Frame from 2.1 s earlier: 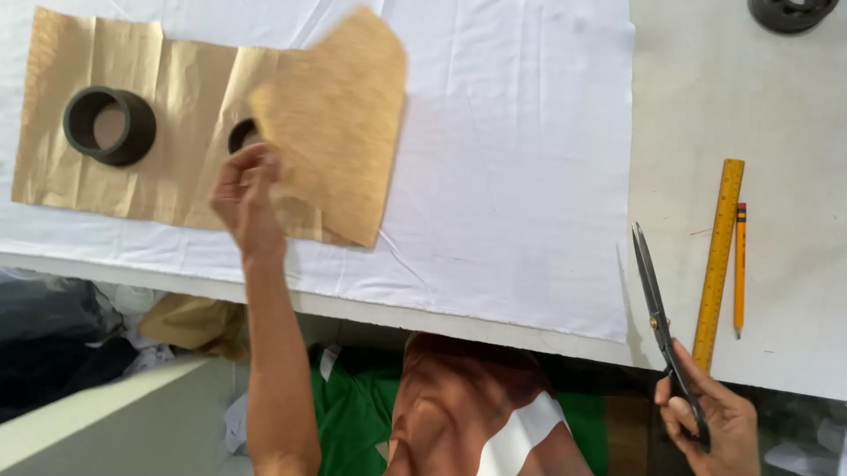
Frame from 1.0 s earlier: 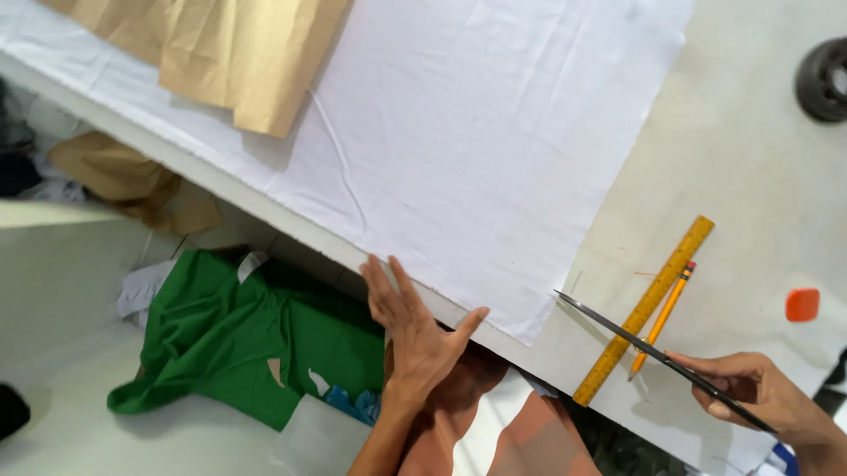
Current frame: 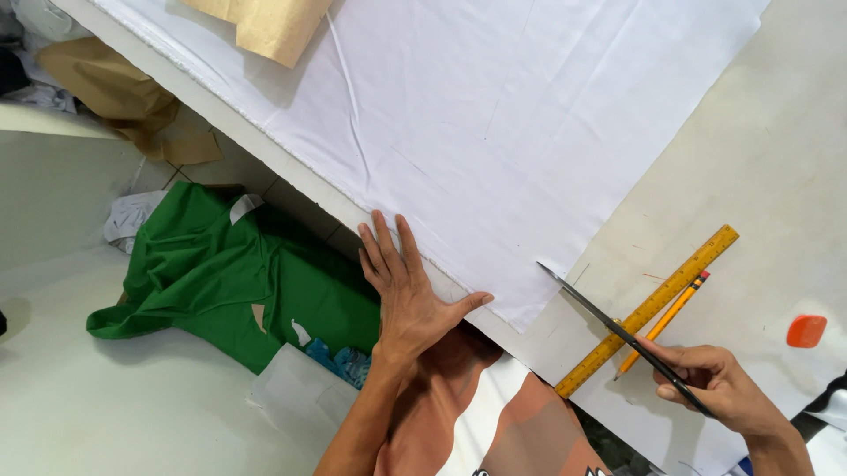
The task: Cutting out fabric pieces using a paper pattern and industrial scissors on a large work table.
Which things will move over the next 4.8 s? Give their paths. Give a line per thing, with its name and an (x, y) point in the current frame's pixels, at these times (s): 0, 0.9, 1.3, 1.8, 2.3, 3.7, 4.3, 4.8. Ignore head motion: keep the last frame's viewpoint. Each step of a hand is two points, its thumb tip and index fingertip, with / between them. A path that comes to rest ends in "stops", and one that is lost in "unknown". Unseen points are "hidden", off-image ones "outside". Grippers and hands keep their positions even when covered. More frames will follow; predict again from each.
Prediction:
black tailor's scissors: (627, 338) (619, 330) (608, 325) (596, 318) (587, 314) (568, 301) (557, 292) (553, 286)
right hand: (655, 390)/(637, 341) (649, 379)/(627, 329) (635, 375)/(618, 326) (620, 369)/(604, 317) (612, 365)/(595, 314) (587, 351)/(575, 300) (577, 343)/(566, 292) (575, 335)/(564, 285)

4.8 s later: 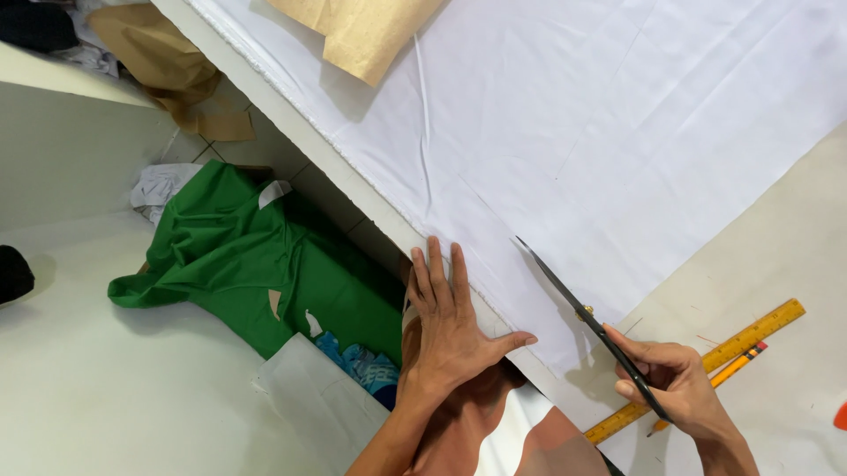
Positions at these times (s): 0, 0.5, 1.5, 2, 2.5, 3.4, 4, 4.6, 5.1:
black tailor's scissors: (596, 328) (591, 323) (582, 304) (577, 290) (572, 280) (563, 273) (557, 263) stops
right hand: (614, 383)/(606, 328) (608, 378)/(600, 325) (601, 361)/(593, 307) (598, 348)/(588, 293) (591, 335)/(581, 284) (583, 330)/(573, 277) (578, 321)/(567, 269) stops

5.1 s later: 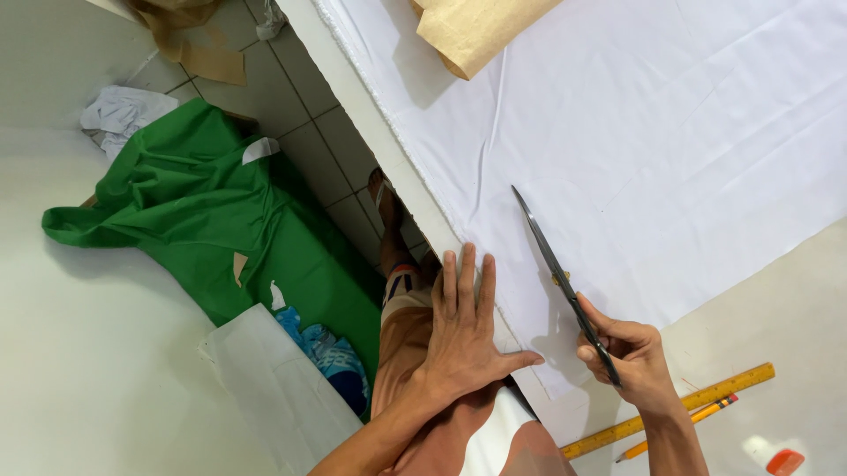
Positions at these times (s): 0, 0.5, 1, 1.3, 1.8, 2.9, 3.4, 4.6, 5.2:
black tailor's scissors: (569, 290) (569, 290) (622, 359) (654, 392) (607, 382) (408, 327) (379, 279) (388, 233) (376, 229)
left hand: (547, 361)/(488, 260) (548, 359)/(490, 258) (556, 374)/(501, 274) (573, 390)/(575, 330) (556, 338)/(551, 329) (572, 276)/(586, 286) (564, 261)/(572, 261) (580, 262)/(587, 261) (545, 154)/(607, 157)
right hand: (580, 353)/(579, 297) (579, 353)/(578, 299) (626, 423)/(631, 365) (642, 457)/(661, 399) (594, 434)/(616, 384) (366, 362)/(399, 327) (322, 281)/(376, 291) (328, 235)/(391, 243) (313, 231)/(378, 242)

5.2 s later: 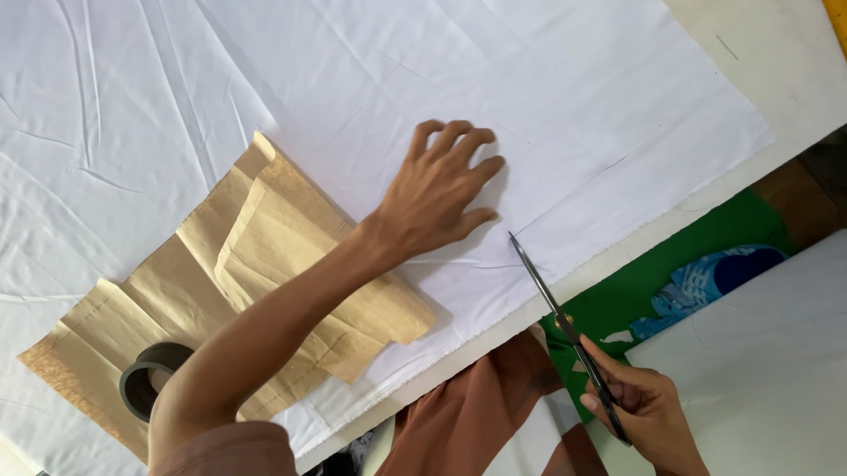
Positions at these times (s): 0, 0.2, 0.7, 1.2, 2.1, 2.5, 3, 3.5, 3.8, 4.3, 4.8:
black tailor's scissors: (573, 338) (573, 337) (568, 332) (567, 338) (552, 329) (554, 326) (547, 323) (537, 320) (534, 321) (523, 319) (513, 316)
left hand: (499, 216)/(499, 163) (477, 232)/(477, 165) (473, 238)/(476, 168) stops
right hand: (579, 400)/(585, 336) (577, 397)/(582, 337) (572, 396)/(581, 337) (568, 398)/(579, 341) (551, 386)/(564, 333) (553, 389)/(566, 333) (542, 383)/(557, 330) (528, 379)/(548, 327) (525, 384)/(546, 331) (509, 379)/(534, 328) (497, 371)/(522, 325)

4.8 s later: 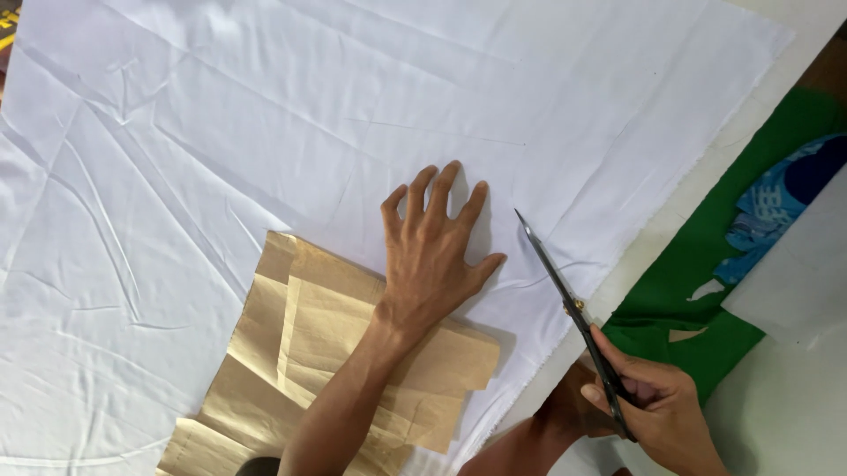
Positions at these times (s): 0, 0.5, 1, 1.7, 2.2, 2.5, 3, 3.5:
black tailor's scissors: (580, 321) (567, 322) (557, 327) (549, 322) (541, 316) (537, 313) (525, 318) (523, 315)
right hand: (585, 387)/(593, 328) (563, 387)/(578, 329) (550, 391)/(568, 332) (539, 388)/(560, 329) (524, 385)/(549, 330) (518, 382)/(540, 326) (503, 379)/(530, 328) (497, 376)/(528, 330)

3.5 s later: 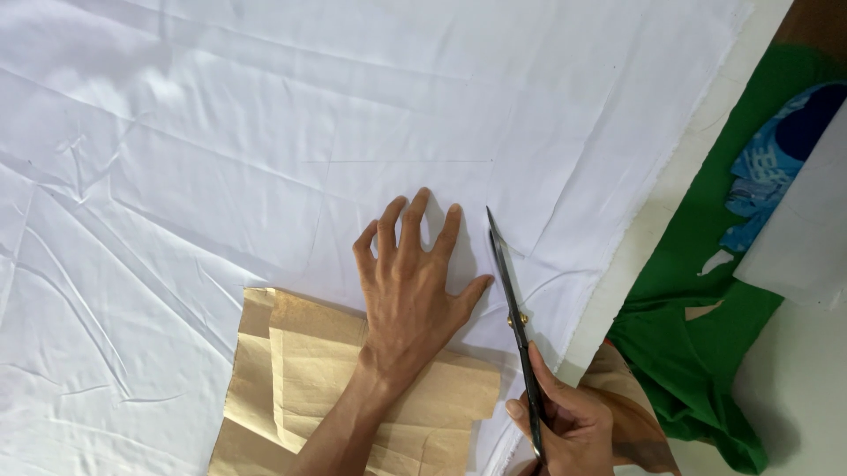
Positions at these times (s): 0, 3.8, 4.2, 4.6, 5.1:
black tailor's scissors: (521, 335) hidden hidden outside outside
right hand: (504, 404)/(529, 349) outside outside outside outside

